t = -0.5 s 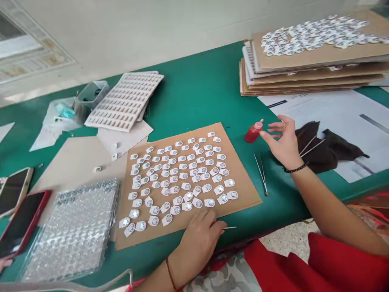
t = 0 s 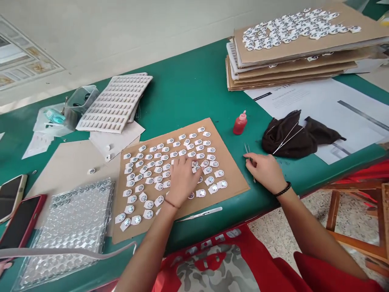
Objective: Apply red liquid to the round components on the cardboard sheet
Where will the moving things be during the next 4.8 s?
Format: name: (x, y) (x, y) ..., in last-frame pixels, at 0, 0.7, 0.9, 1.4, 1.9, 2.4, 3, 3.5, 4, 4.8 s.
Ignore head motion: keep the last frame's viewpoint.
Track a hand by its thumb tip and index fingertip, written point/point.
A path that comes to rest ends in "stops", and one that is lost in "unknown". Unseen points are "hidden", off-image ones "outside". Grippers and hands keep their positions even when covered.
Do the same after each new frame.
metal tweezers with gold end: (250, 162) (299, 156) (269, 165) (231, 192) (258, 220) (247, 233) (234, 244) (230, 240) (251, 231) (322, 170)
white round component: (204, 163) (202, 161) (210, 174) (202, 195) (198, 201) (190, 216) (190, 218) (189, 218) (189, 219) (229, 209)
left hand: (202, 167)/(197, 163) (207, 162)/(204, 162) (214, 174)/(208, 174) (201, 196)/(205, 190) (201, 202)/(197, 198) (194, 216)/(189, 212) (193, 219)/(188, 215) (193, 221)/(187, 217) (192, 220)/(188, 216) (240, 210)/(230, 208)
right hand: (250, 160)/(246, 156) (281, 155)/(276, 155) (246, 169)/(247, 165) (204, 198)/(209, 197) (216, 208)/(214, 210) (223, 223)/(214, 213) (204, 225)/(197, 222) (203, 224)/(195, 220) (245, 220)/(234, 205) (294, 163)/(291, 162)

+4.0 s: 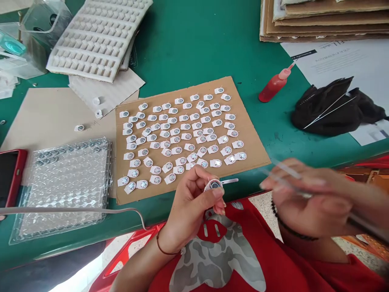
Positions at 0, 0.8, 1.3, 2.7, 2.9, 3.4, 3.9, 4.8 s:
metal tweezers with gold end: (331, 207) (365, 147) (361, 148) (351, 161) (350, 162) (343, 160) (342, 160) (330, 166)
white round component: (214, 187) (267, 179) (288, 148) (287, 139) (288, 138) (288, 139) (288, 141) (286, 142)
left hand: (224, 188)/(214, 184) (283, 181)/(263, 178) (304, 149)/(288, 148) (298, 140)/(289, 138) (297, 140)/(289, 138) (299, 140)/(289, 138) (298, 141)/(290, 139) (294, 142)/(288, 141)
right hand: (322, 193)/(303, 172) (331, 137)/(326, 137) (337, 132)/(333, 136) (324, 145)/(327, 145) (322, 146)/(324, 148) (312, 146)/(324, 145) (310, 147)/(322, 144) (299, 152)/(308, 149)

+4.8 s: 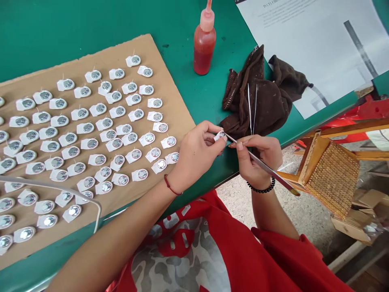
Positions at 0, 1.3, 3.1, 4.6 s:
metal tweezers with gold end: (263, 165) (256, 167) (219, 145) (216, 126)
white round component: (221, 136) (220, 137) (30, 278) (130, 130)
left hand: (228, 137)/(223, 134) (228, 137)/(224, 136) (8, 291)/(51, 250) outside/(14, 252)
right hand: (235, 148)/(242, 145) (236, 149)/(240, 152) (209, 134)/(215, 123) (131, 133)/(131, 128)

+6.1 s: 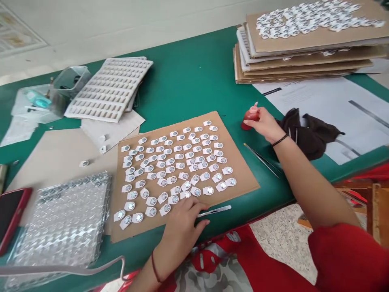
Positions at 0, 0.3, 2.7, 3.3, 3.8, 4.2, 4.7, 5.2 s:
red liquid squeeze bottle: (250, 118) hidden (231, 127) (227, 128) (230, 135) (227, 139) (223, 154) (222, 157)
flat silver metal tool: (213, 212) (214, 217) (204, 185) (208, 187) (211, 191) (212, 191) (214, 194) (214, 194)
left hand: (204, 217)/(207, 210) (205, 216)/(207, 218) (199, 172)/(209, 171) (203, 178)/(208, 177) (206, 179)/(210, 177) (207, 180)/(211, 178) (210, 182)/(212, 182) (210, 183)/(212, 182)

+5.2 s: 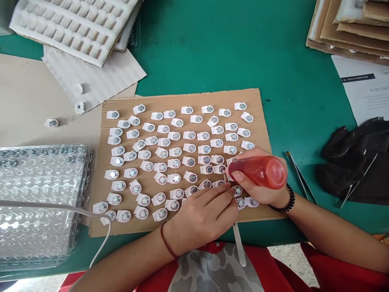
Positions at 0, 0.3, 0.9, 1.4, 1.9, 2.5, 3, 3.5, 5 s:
red liquid squeeze bottle: (258, 171) (258, 172) (259, 172) (259, 170) (259, 170) (262, 169) (264, 170) (274, 164) (261, 171)
flat silver metal tool: (235, 225) (235, 224) (235, 224) (234, 223) (233, 222) (233, 221) (234, 222) (203, 195) (196, 180)
left hand: (234, 209)/(235, 205) (234, 209)/(237, 204) (232, 208)/(236, 204) (232, 207)/(237, 203) (231, 204)/(235, 202) (232, 204)/(235, 203) (231, 205)/(236, 203) (212, 181)/(223, 181) (211, 175)/(218, 179)
right hand: (232, 172)/(239, 169) (233, 172)/(239, 169) (233, 172)/(239, 166) (231, 172)/(239, 162) (231, 172)/(240, 163) (232, 168)/(242, 164) (232, 168)/(244, 166) (242, 167)/(250, 163) (229, 173)/(236, 175)

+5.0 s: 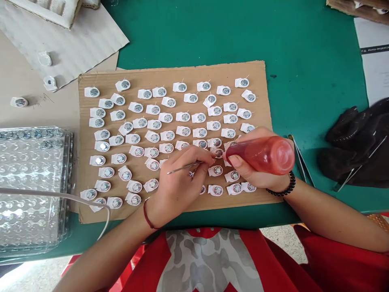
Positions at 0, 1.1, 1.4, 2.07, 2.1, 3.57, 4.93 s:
red liquid squeeze bottle: (261, 154) (265, 152) (265, 151) (266, 149) (266, 149) (269, 151) hidden
flat silver metal tool: (188, 165) (187, 167) (187, 167) (186, 168) (186, 168) (187, 167) (247, 287)
left hand: (206, 159)/(212, 164) (205, 160)/(212, 165) (204, 160)/(212, 165) (205, 160)/(212, 165) (205, 160)/(212, 165) (205, 160)/(211, 165) (244, 270)/(265, 275)
right hand: (225, 157)/(233, 160) (228, 153)/(241, 153) (225, 155)/(239, 152) (229, 149)/(242, 149) (230, 149)/(242, 149) (228, 152)/(241, 149) unknown

